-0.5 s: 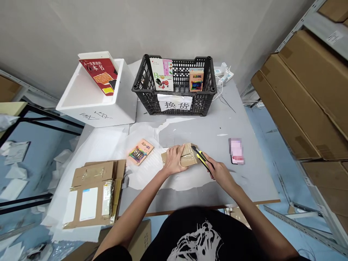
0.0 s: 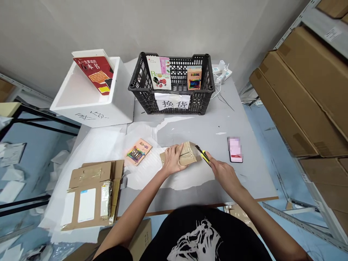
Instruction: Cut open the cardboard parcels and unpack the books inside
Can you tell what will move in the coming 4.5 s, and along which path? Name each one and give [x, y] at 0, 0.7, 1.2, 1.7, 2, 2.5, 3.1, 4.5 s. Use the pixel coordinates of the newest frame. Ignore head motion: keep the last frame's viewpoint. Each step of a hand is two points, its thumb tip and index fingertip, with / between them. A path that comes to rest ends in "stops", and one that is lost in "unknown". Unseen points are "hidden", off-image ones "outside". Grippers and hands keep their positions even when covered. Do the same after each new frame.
small taped cardboard parcel: [179, 156] [179, 156] [179, 157] [181, 156] [184, 156] [186, 158] [180, 163] [181, 168]
black and yellow utility knife: [205, 156] [201, 155] [202, 156] [206, 160] [209, 161] [213, 168] [209, 146] [209, 152]
left hand: [189, 165]/[184, 144] [189, 165]/[184, 143] [189, 165]/[185, 144] [191, 165]/[188, 144] [193, 165]/[192, 145] [195, 165]/[194, 146] [191, 164]/[181, 148] [175, 161]/[174, 165]
right hand: [209, 164]/[205, 153] [208, 160]/[202, 151] [209, 160]/[202, 152] [213, 165]/[206, 156] [216, 167]/[209, 158] [217, 173]/[211, 163] [213, 155]/[207, 144] [189, 164]/[195, 155]

